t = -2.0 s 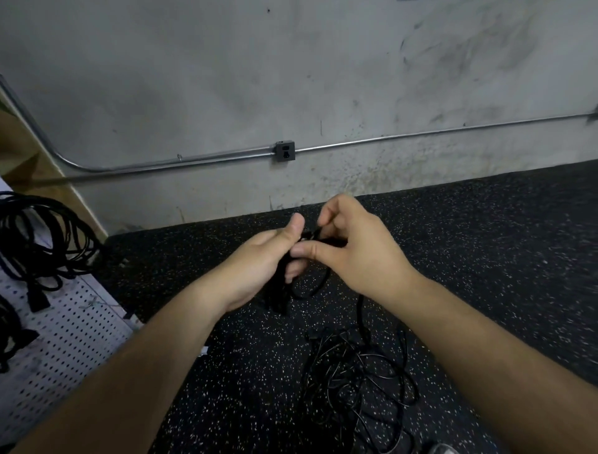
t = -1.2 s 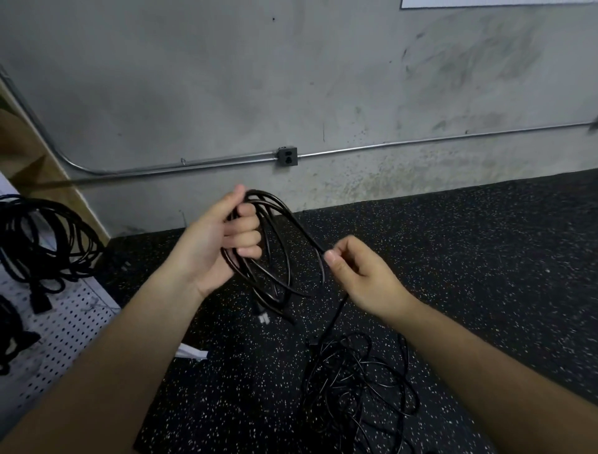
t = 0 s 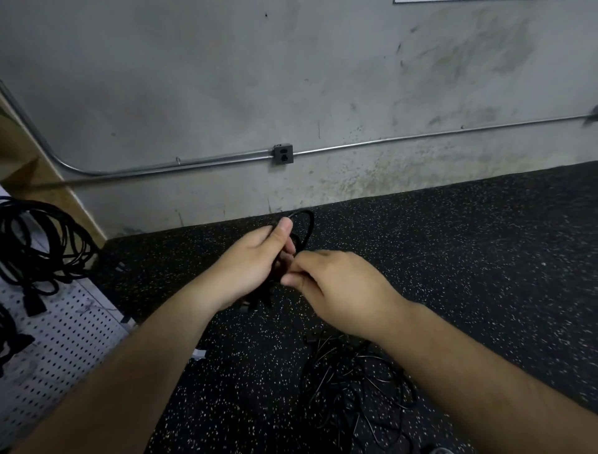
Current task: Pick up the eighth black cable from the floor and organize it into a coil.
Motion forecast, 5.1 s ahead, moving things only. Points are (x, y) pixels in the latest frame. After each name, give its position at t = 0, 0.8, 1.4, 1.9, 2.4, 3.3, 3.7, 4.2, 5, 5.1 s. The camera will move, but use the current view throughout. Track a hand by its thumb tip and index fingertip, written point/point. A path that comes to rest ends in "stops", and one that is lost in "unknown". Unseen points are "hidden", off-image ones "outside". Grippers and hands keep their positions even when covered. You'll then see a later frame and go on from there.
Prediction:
black power cable: (278, 264) (256, 254) (282, 266) (266, 265) (284, 312) (264, 264) (274, 252) (270, 267) (287, 249) (288, 252)
left hand: (287, 218)/(294, 251) (259, 202)/(273, 215) (289, 231)/(293, 249) (272, 234)/(274, 248) (306, 290)/(278, 282) (247, 201)/(245, 224) (265, 195)/(267, 216) (255, 200)/(252, 225) (253, 208)/(283, 215) (259, 211)/(284, 220)
right hand: (283, 275)/(292, 274) (300, 307)/(281, 307) (297, 270)/(319, 262) (329, 252)/(318, 255) (299, 296)/(276, 253) (229, 303)/(258, 278) (259, 311)/(286, 268) (260, 321)/(271, 288) (285, 301)/(282, 266) (284, 304)/(280, 268)

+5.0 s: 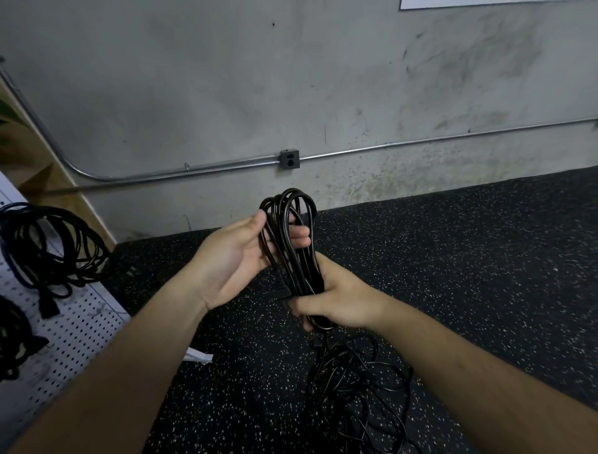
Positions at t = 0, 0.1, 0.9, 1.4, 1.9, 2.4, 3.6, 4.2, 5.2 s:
black power cable: (295, 255) (296, 257) (240, 211) (230, 230) (290, 268) (294, 254) (270, 249) (312, 299) (230, 219)
left hand: (262, 214)/(292, 221) (268, 217)/(293, 225) (214, 183)/(225, 192) (221, 205)/(230, 216) (293, 236)/(303, 248) (276, 212)/(283, 223) (271, 222)/(280, 235) (316, 257)/(323, 266) (208, 189)/(222, 186)
right hand: (293, 306)/(291, 271) (292, 309)/(289, 273) (303, 342)/(307, 343) (308, 296)/(301, 291) (298, 245)/(340, 232) (328, 238)/(328, 246) (311, 286)/(298, 276) (320, 252)/(333, 233) (307, 294)/(311, 302)

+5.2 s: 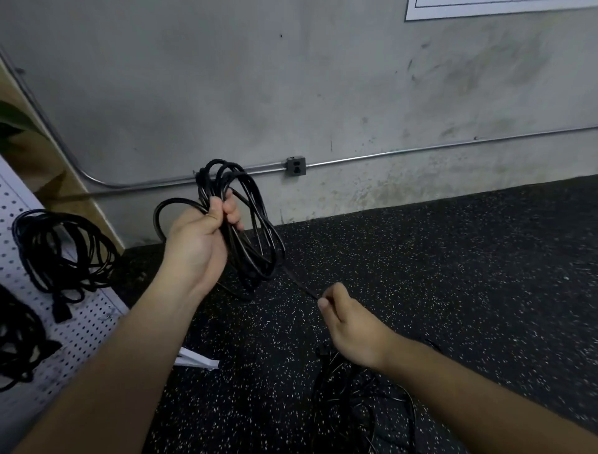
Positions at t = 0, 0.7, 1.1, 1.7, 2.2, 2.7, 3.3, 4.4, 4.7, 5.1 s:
black power cable: (241, 227) (306, 284) (315, 298) (282, 260) (333, 302) (335, 295) (334, 317) (298, 311) (299, 305) (303, 292)
left hand: (220, 197)/(234, 194) (316, 256)/(327, 251) (322, 255)/(328, 264) (273, 227)/(277, 233) (334, 251)/(349, 253) (328, 252)/(337, 257) (358, 319)/(326, 231) (280, 261)/(290, 244) (271, 265)/(286, 250) (263, 266)/(277, 259)
right hand: (316, 302)/(320, 309) (307, 279)/(353, 244) (338, 257)/(359, 244) (356, 250)/(344, 263) (343, 284)/(313, 263) (343, 275)/(318, 263) (334, 272)/(327, 277) (316, 307)/(316, 302) (302, 307)/(291, 295) (309, 293)/(304, 279)

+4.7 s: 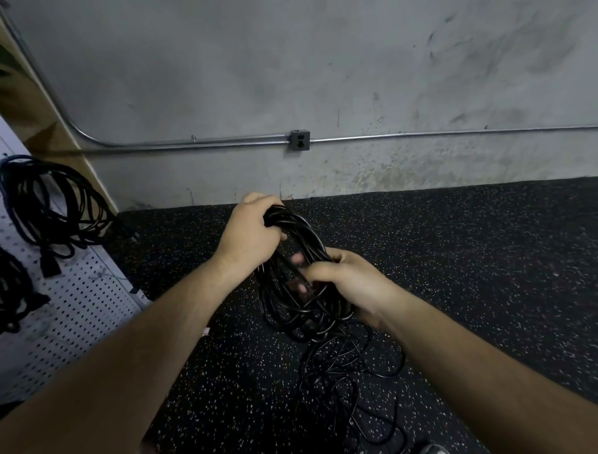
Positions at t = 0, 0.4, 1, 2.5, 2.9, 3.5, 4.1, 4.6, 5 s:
black power cable: (297, 276) (302, 264) (285, 274) (318, 235) (328, 231) (232, 167) (235, 192) (329, 254) (291, 207)
left hand: (271, 234)/(288, 220) (262, 235)/(277, 228) (255, 239)/(268, 232) (296, 187)/(315, 218) (319, 200)/(326, 219) (201, 142)/(213, 157) (227, 167)/(226, 176) (329, 211)/(324, 239) (279, 174)/(258, 192)
right hand: (301, 277)/(290, 265) (309, 265)/(305, 250) (278, 296)/(291, 295) (339, 198)/(333, 212) (337, 203)/(327, 211) (316, 296)/(322, 312) (314, 275)/(298, 273) (320, 232)/(367, 218) (386, 224)/(395, 245)

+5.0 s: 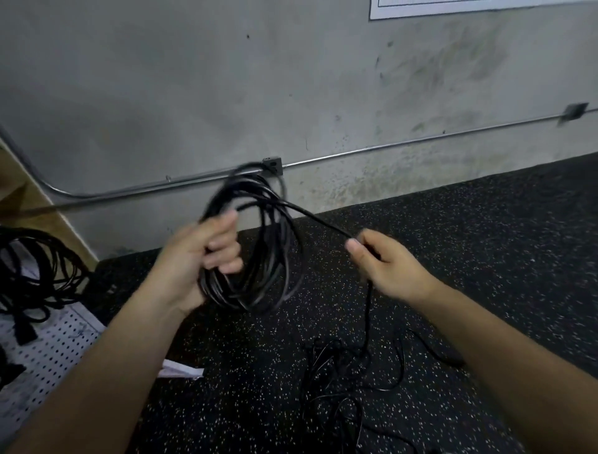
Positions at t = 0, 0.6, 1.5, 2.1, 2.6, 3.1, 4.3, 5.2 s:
black power cable: (254, 242) (255, 243) (278, 234) (131, 186) (204, 228) (269, 262) (263, 255) (283, 276)
left hand: (237, 213)/(219, 234) (247, 220)/(239, 236) (293, 251)/(291, 240) (155, 191)/(136, 181) (210, 224)/(212, 227) (260, 237)/(270, 245) (249, 221)/(258, 231) (295, 271)/(275, 276)
right hand: (347, 244)/(360, 261) (301, 277)/(298, 281) (294, 274)/(283, 283) (301, 328)/(309, 349) (327, 262)/(328, 276) (361, 194)/(371, 213) (304, 256)/(318, 254) (292, 281)/(321, 193)

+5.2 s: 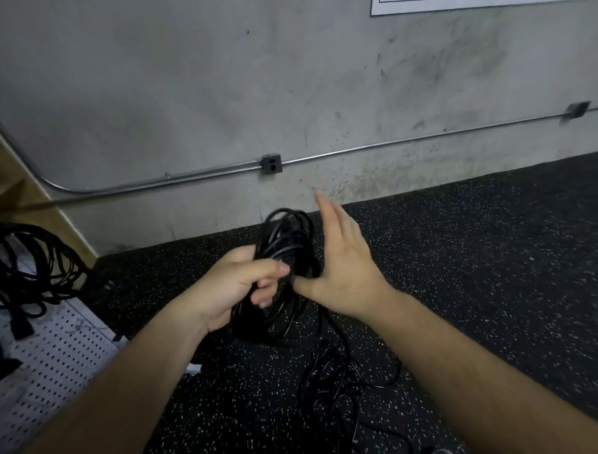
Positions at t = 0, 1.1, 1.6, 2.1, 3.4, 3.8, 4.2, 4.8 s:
black power cable: (278, 273) (310, 274) (305, 285) (255, 245) (252, 256) (288, 290) (261, 262) (246, 291)
left hand: (291, 269)/(270, 273) (311, 282)/(291, 283) (301, 273)/(302, 256) (232, 205)/(213, 230) (257, 223)/(261, 230) (287, 247)/(274, 258) (244, 218)/(226, 234) (245, 246)/(221, 267)
right hand: (288, 278)/(318, 190) (311, 253)/(303, 239) (302, 254)/(297, 255) (303, 264)/(298, 282) (265, 263)/(292, 254) (287, 220)/(320, 226) (308, 243)/(305, 249) (256, 274)/(255, 258)

